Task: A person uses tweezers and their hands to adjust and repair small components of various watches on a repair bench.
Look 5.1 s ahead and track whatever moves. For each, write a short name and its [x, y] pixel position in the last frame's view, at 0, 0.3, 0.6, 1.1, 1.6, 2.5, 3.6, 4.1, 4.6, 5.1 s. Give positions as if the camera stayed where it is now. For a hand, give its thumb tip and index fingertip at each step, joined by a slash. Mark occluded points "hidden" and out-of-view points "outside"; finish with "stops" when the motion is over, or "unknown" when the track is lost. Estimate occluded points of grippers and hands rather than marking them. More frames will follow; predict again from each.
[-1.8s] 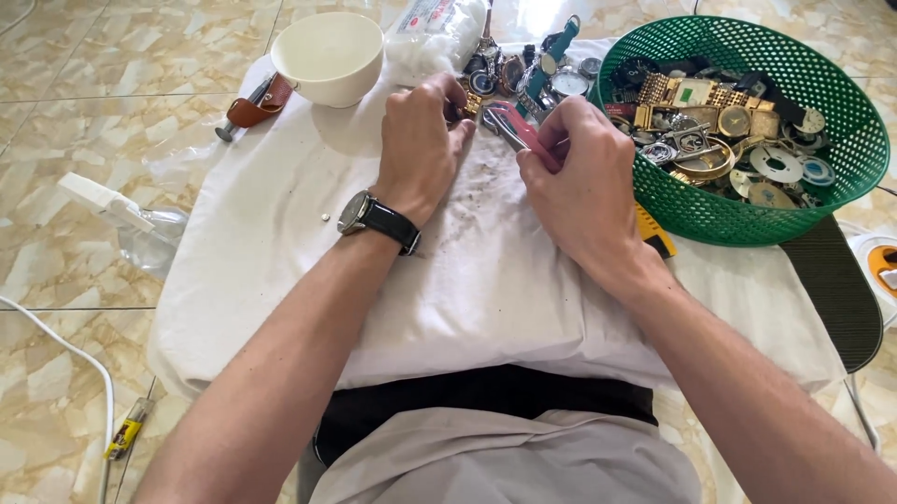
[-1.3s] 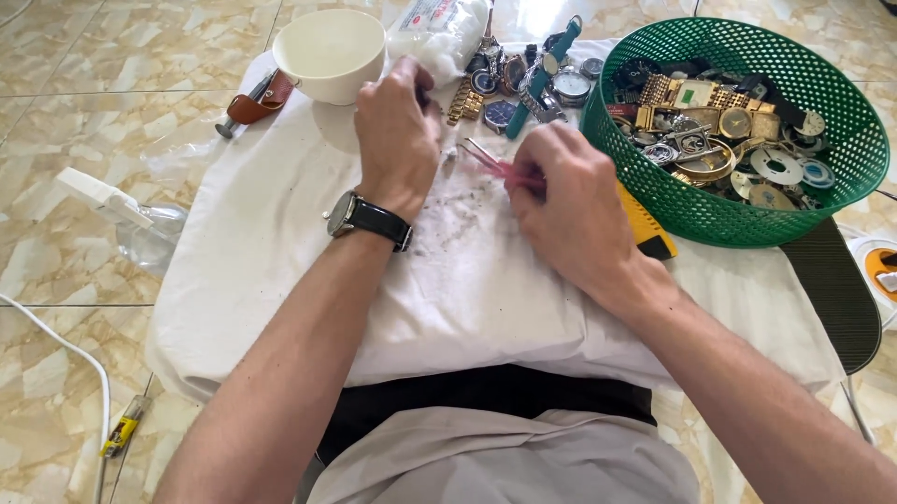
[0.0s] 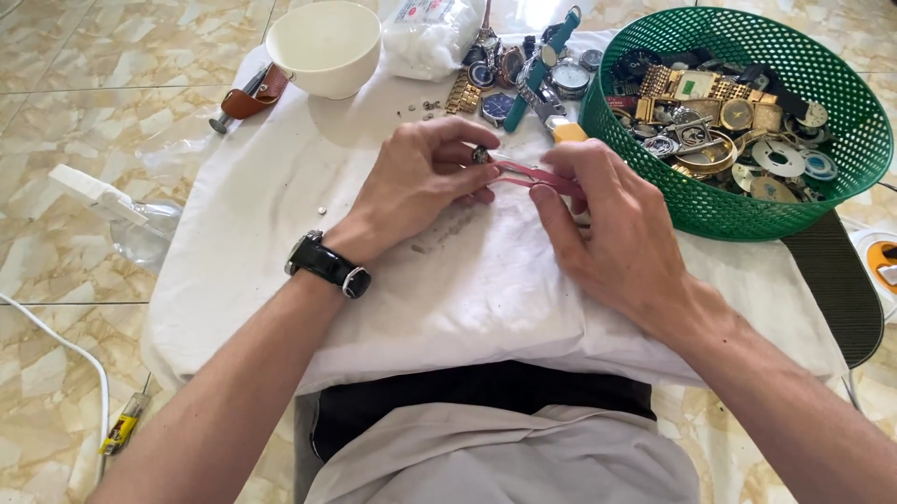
pink tweezers: [535, 176] [539, 159] [549, 187] [519, 174] [513, 173] [507, 174] [510, 184] stops
small dark watch movement: [481, 155] [476, 154] [484, 160] [477, 158] [452, 152] [466, 160] [475, 173] [468, 172] [467, 175] [476, 170]
left hand: [498, 177]/[501, 150] [500, 173]/[493, 149] [503, 184]/[504, 152] [493, 180]/[493, 149] [475, 175]/[470, 140] [486, 184]/[483, 150] [495, 193]/[493, 166] [501, 190]/[474, 168] [506, 192]/[465, 175] [501, 191]/[478, 168]
right hand: [540, 190]/[553, 167] [552, 177]/[551, 158] [543, 193]/[556, 179] [518, 185]/[522, 169] [523, 182]/[532, 169] [517, 184]/[522, 178] [508, 191]/[518, 181] [505, 195]/[514, 186] [498, 197]/[513, 194] [505, 191]/[514, 191]

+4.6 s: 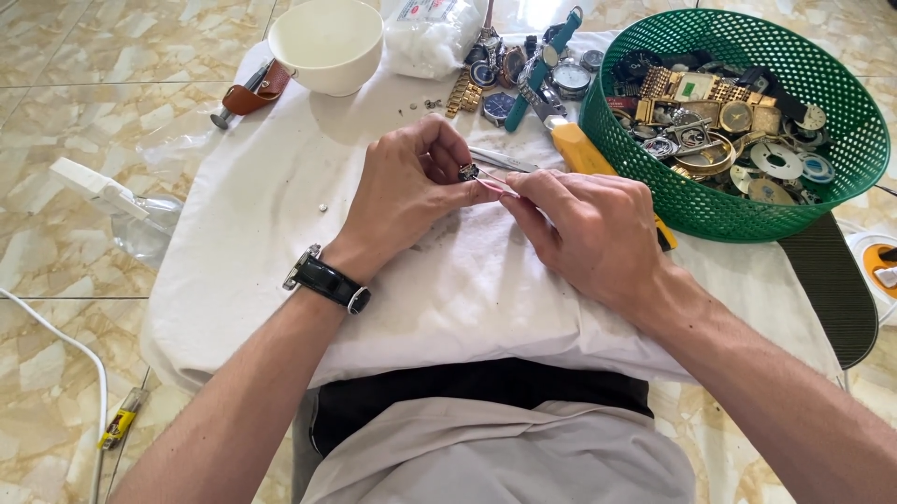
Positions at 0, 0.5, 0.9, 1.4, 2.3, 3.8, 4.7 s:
left hand: [506, 189]/[465, 171] [501, 188]/[479, 164] [498, 183]/[482, 161] [490, 183]/[486, 156] stops
right hand: [499, 194]/[513, 191] [506, 188]/[515, 188] [511, 183]/[521, 189] [515, 183]/[518, 192] stops

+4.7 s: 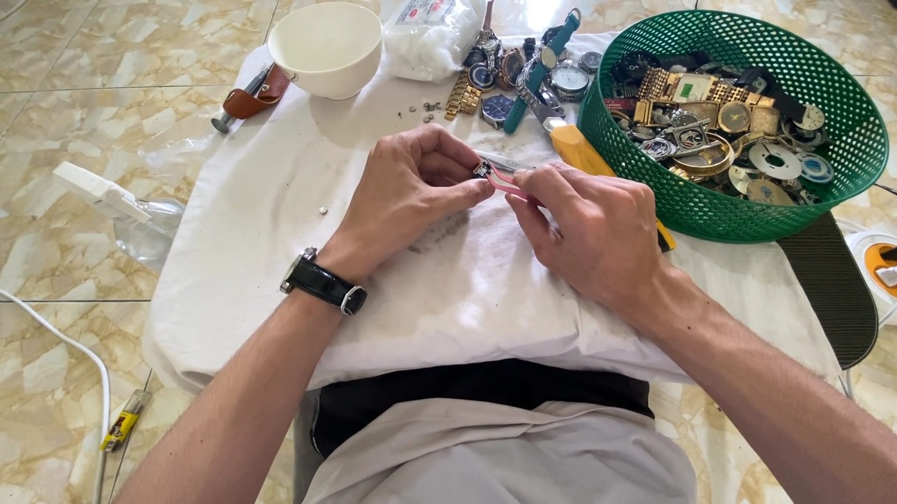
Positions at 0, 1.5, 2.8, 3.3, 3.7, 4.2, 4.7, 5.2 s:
pink tweezers: [513, 186] [529, 228] [515, 169] [521, 166] [518, 166] stops
small dark watch movement: [482, 169] [472, 158] stops
left hand: [495, 193]/[487, 165] [485, 173]/[471, 157] [479, 168]/[474, 143] [479, 174]/[470, 150] [485, 172]/[471, 152] stops
right hand: [516, 187]/[522, 192] [521, 241]/[533, 239] [501, 169]/[521, 166] [506, 170]/[507, 153] [497, 167]/[503, 165] [499, 169]/[507, 174] stops

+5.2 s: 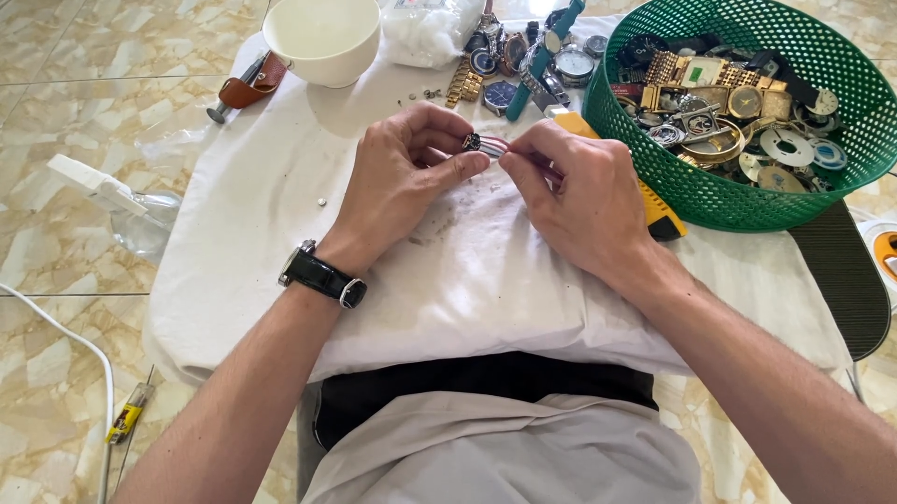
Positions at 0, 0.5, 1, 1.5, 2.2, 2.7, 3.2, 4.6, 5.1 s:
right hand: [503, 156]/[514, 163] [498, 162]/[511, 163] [502, 156]/[512, 163] [496, 162]/[512, 166] [500, 160]/[513, 164] [495, 165]/[508, 164] stops

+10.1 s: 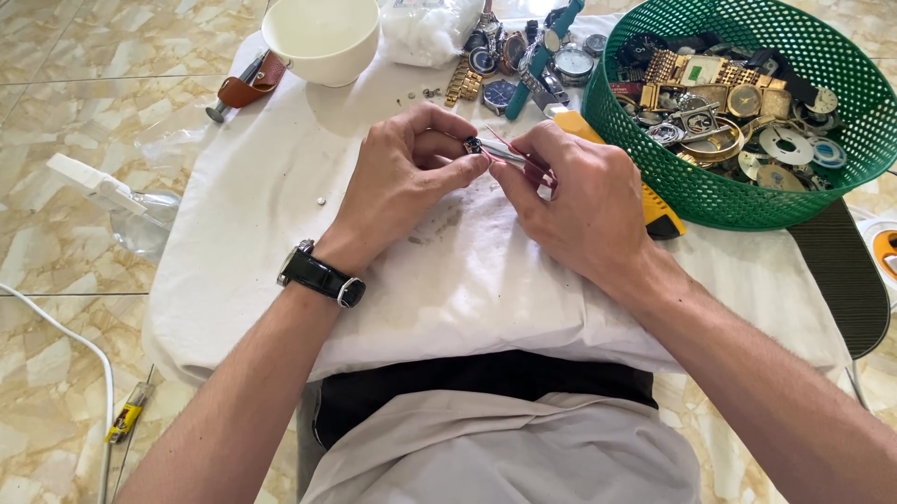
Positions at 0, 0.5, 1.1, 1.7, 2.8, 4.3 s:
left hand: [492, 163]/[476, 142] [491, 159]/[481, 142] [486, 151]/[490, 138] [487, 149]/[487, 122] [484, 144]/[471, 134] [479, 144]/[468, 131]

